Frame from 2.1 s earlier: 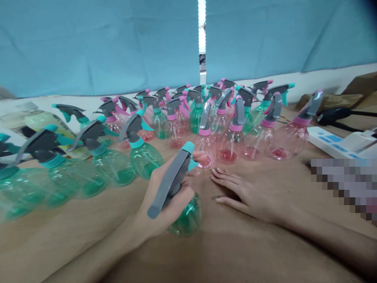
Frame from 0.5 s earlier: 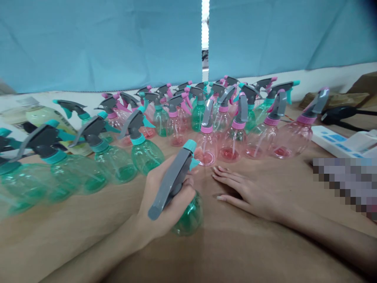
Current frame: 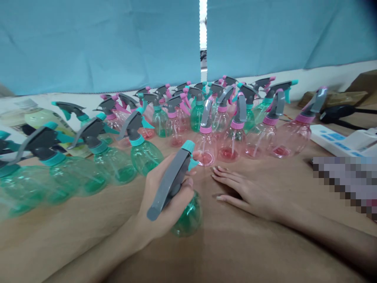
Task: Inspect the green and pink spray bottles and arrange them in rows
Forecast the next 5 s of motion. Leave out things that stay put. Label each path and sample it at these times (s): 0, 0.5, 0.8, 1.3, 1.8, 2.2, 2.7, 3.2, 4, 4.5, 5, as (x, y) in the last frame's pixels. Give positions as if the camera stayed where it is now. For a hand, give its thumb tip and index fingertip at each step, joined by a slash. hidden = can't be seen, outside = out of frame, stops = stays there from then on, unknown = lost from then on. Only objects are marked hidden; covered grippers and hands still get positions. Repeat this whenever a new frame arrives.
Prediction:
green spray bottle: (183, 197) (182, 197) (184, 197) (184, 200) (182, 194) (181, 190) (172, 159) (173, 153) (171, 142) stops
right hand: (220, 200)/(211, 175) (220, 199)/(211, 175) (220, 200)/(211, 175) (221, 199)/(214, 172) (200, 245)/(199, 183) (179, 223)/(186, 185) (171, 179)/(184, 157) (175, 170)/(186, 149) (185, 162)/(190, 146) (205, 141)/(214, 125) (195, 148)/(210, 134)

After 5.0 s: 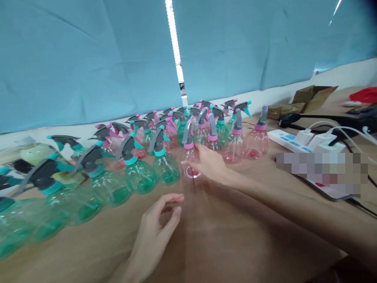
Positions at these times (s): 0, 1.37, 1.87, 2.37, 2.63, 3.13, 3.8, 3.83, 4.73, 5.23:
pink spray bottle: (190, 153) (181, 203) (178, 201) (177, 199) stops
left hand: (179, 206)/(182, 201) (184, 187)/(190, 167) (183, 193)/(187, 181) (182, 191)/(190, 177) (181, 191)/(187, 180) (183, 189)/(188, 177) (184, 191)/(191, 169) (184, 190)/(190, 169) (181, 191)/(190, 179) unknown
right hand: (184, 161)/(195, 147) (207, 234)/(192, 195) (212, 227)/(196, 192) (209, 215)/(195, 193) (207, 214)/(196, 194) unknown

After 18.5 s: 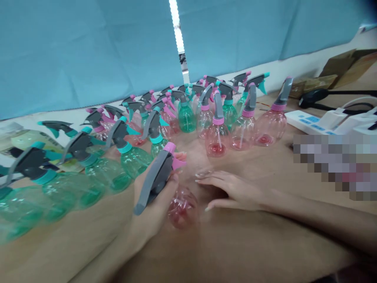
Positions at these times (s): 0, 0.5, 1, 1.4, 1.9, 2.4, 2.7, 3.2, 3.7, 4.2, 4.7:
pink spray bottle: (183, 182) (194, 176) (188, 148) (188, 141) (188, 138) stops
pink spray bottle: (217, 130) (217, 130) (217, 130) (217, 130) (217, 130) (215, 131) (222, 142) (214, 183) (190, 203) (177, 200) (179, 192)
right hand: (209, 211)/(196, 183) (185, 212)/(181, 169) (186, 161)/(191, 143) (186, 151)/(190, 136) (223, 140)/(227, 134) (212, 140)/(220, 123) (216, 155)/(223, 136) (204, 210)/(217, 182) (178, 248)/(195, 197) (210, 217)/(198, 186) (211, 209)/(199, 184)

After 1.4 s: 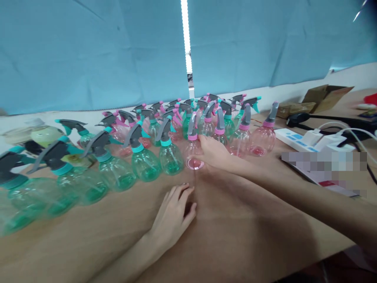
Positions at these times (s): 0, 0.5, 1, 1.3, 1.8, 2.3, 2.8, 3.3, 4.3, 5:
pink spray bottle: (220, 134) (220, 134) (219, 138) (228, 147) (227, 179) (203, 193) (194, 178) (194, 172) stops
left hand: (192, 204)/(195, 191) (192, 203)/(194, 191) (190, 200)/(193, 190) (195, 197)/(198, 193) (223, 173)/(208, 152) (207, 170)/(203, 158) (197, 176)/(202, 161) (195, 177)/(197, 174) (194, 176)/(197, 168) (194, 176)/(195, 162)
right hand: (190, 155)/(195, 142) (224, 147)/(227, 142) (214, 147)/(221, 133) (218, 159)/(224, 144) (208, 203)/(219, 182) (185, 236)/(198, 195) (211, 214)/(200, 187) (212, 208)/(201, 186) (216, 206)/(203, 184) (215, 203)/(203, 184)

